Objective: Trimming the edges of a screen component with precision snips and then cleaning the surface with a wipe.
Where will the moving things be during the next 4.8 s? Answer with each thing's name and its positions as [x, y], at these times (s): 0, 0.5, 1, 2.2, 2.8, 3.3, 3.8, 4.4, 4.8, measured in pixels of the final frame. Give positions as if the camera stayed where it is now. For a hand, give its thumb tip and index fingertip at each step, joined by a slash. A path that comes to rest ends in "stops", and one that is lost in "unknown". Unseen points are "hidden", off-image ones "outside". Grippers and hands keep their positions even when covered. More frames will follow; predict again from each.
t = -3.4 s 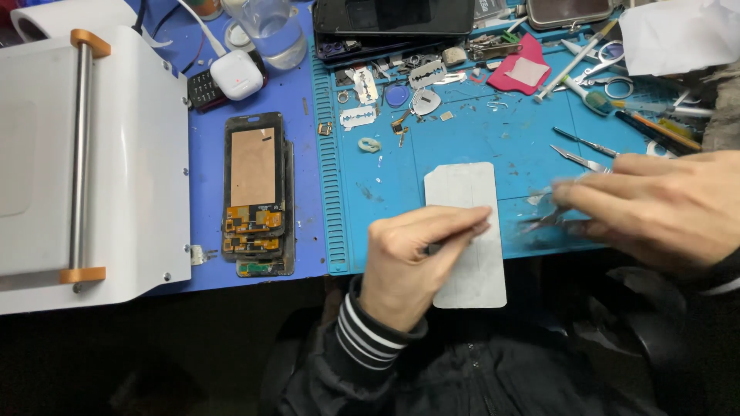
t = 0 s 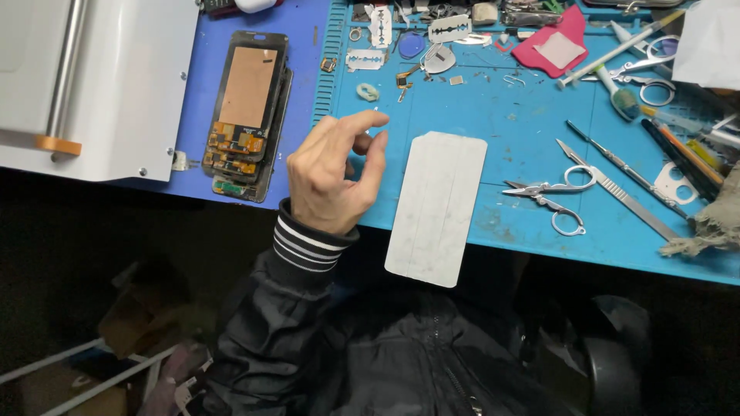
white-backed screen panel: [436, 209] [436, 209] [423, 219] [424, 225] [426, 229] [427, 197] [436, 207] [441, 207] [445, 213]
small folding metal scissors: [552, 196] [552, 196] [552, 196] [552, 196] [552, 196] [516, 203] [517, 201] [553, 205] [553, 205]
dirty grey rag: [715, 220] [715, 220] [715, 220] [715, 220] [715, 220] [715, 220] [715, 220] [715, 220] outside
left hand: [378, 131]/[384, 121] [394, 253]/[393, 193] [373, 236]/[394, 225] [356, 193]/[377, 182] [403, 230]/[423, 217] [406, 211]/[427, 194] [403, 237]/[432, 205] [414, 245]/[441, 212] [423, 233]/[449, 223]

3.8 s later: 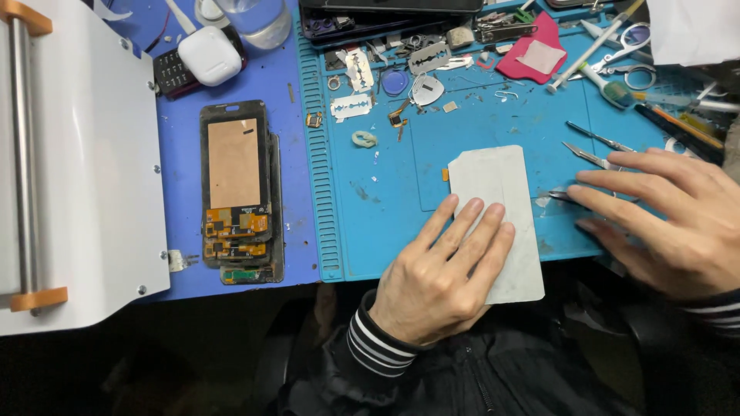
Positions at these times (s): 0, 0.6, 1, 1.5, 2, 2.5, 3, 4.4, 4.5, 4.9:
white-backed screen panel: [496, 225] [506, 225] [508, 230] [510, 232] [508, 230] [505, 223] [504, 214] stops
small folding metal scissors: [567, 196] [636, 192] stops
small white plastic scraper pick: [684, 151] [684, 151] [684, 151] [684, 151] [682, 159] [612, 176] [523, 198] [510, 205] [522, 167] [528, 166]
dirty grey rag: [733, 150] [733, 150] outside outside outside outside hidden hidden hidden hidden
thin dark metal spudger: [601, 139] [601, 139] [601, 139] [631, 152] [641, 163] stops
left hand: [493, 272]/[508, 228] [518, 281]/[522, 233] [512, 262]/[533, 243] [506, 267]/[530, 246] [505, 266]/[528, 246] [516, 260]/[535, 242] [507, 247]/[527, 238] [507, 252]/[518, 252] [508, 253]/[516, 255] [508, 249]/[507, 257]
right hand: [584, 221]/[572, 189] [663, 194]/[671, 164] outside [730, 162]/[685, 153] [701, 174]/[690, 136] [712, 148]/[701, 120] [565, 231]/[528, 203] [553, 228]/[516, 202] [556, 202]/[522, 181] [554, 227]/[522, 196]

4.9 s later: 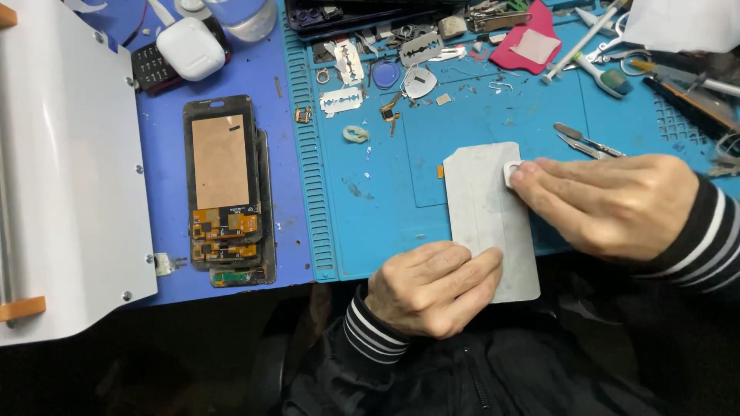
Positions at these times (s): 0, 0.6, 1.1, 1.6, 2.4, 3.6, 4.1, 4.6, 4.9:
small white plastic scraper pick: [513, 173] [481, 197] [487, 162] [485, 152] [455, 230] [459, 190] [481, 225] [479, 255] [479, 223]
left hand: [488, 266]/[489, 272] [493, 269]/[484, 280] [490, 267]/[482, 283] [488, 266]/[485, 279] [493, 271]/[472, 295] [492, 275]/[490, 281] [476, 291]/[469, 225] [505, 327]/[454, 180] [507, 306]/[455, 179]
right hand: [538, 239]/[507, 206] [518, 241]/[486, 208] [521, 228]/[488, 197] [516, 218]/[485, 190] [504, 242]/[465, 213] [501, 225]/[466, 200] [517, 244]/[484, 214] [534, 281]/[492, 241] [522, 276]/[484, 239]

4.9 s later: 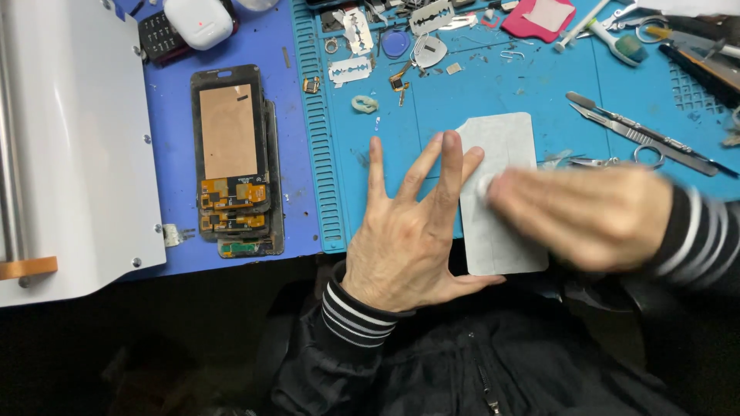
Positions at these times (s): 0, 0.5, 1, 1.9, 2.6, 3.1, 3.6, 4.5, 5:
small white plastic scraper pick: [486, 190] [489, 165] [469, 213] [472, 227] [479, 262] [502, 199] [532, 169] [538, 183] [509, 245]
left hand: [514, 278]/[462, 145] [506, 286]/[477, 149] [508, 281]/[479, 147] [513, 281]/[484, 146] [507, 277]/[479, 146] [509, 272]/[475, 144] [510, 270]/[497, 157] stops
right hand: [529, 245]/[492, 209] [525, 228]/[487, 200] [515, 246]/[479, 213] [522, 258]/[487, 217] [530, 284]/[495, 245] [542, 269]/[504, 236] [558, 239]/[527, 208] [568, 251]/[532, 214] [558, 272]/[526, 235]

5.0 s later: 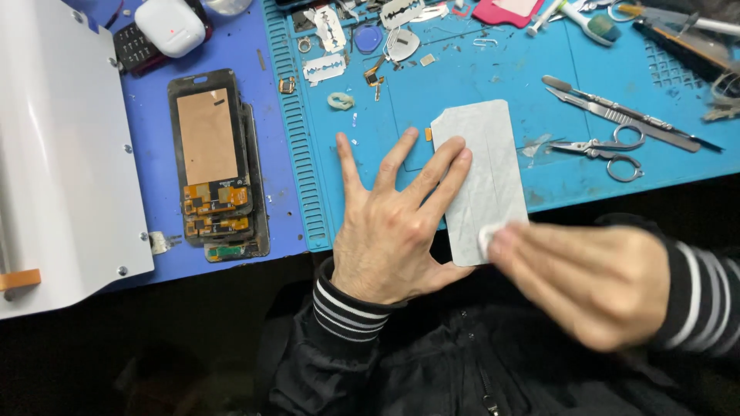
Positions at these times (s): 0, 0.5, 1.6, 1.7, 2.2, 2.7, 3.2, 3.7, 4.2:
white-backed screen panel: [480, 184] [481, 184] [479, 185] [478, 189] [475, 183] [479, 177] [483, 177] [483, 185] [532, 205]
small white plastic scraper pick: [488, 240] [473, 258] [449, 258] [459, 202] [483, 188] [458, 259] [483, 267] [585, 206] [634, 236]
left hand: [493, 266]/[467, 153] [488, 260]/[468, 152] [492, 273]/[463, 152] [493, 278]/[463, 154] [497, 267]/[461, 150] [496, 268]/[464, 148] [500, 270]/[466, 143] [433, 216]/[470, 158] [533, 225]/[539, 190]
right hand: [537, 265]/[505, 230] [524, 277]/[487, 241] [500, 279]/[464, 244] [505, 278]/[468, 242] [518, 250]/[482, 219] [510, 286]/[476, 251] [531, 294]/[499, 263] [615, 230]/[594, 197] [676, 231]/[654, 221]

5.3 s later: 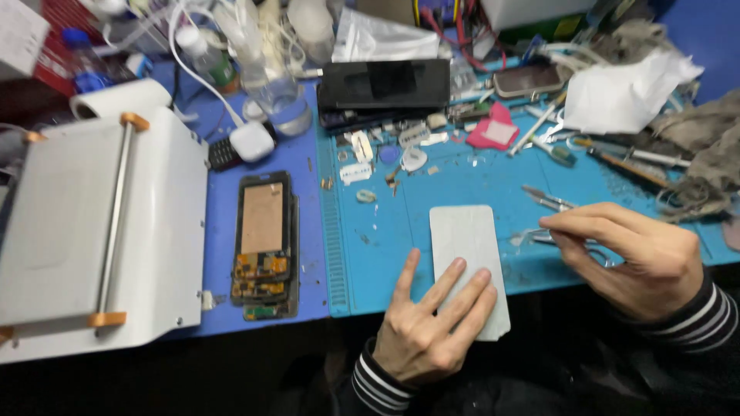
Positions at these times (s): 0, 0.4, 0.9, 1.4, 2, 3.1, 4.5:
small white plastic scraper pick: [523, 277] [507, 266] [467, 267] [455, 272] [466, 220] [446, 228] [422, 275]
left hand: [478, 319]/[493, 290] [489, 320]/[492, 307] [477, 313]/[487, 306] [480, 318]/[484, 316] [483, 314]/[487, 313] [473, 333]/[490, 323] [468, 338]/[483, 329]
right hand: [553, 237]/[544, 225] [528, 290]/[516, 267] [501, 293]/[472, 273] [492, 288]/[461, 264] [494, 256]/[465, 240] [474, 279]/[447, 258] [456, 290]/[425, 269]

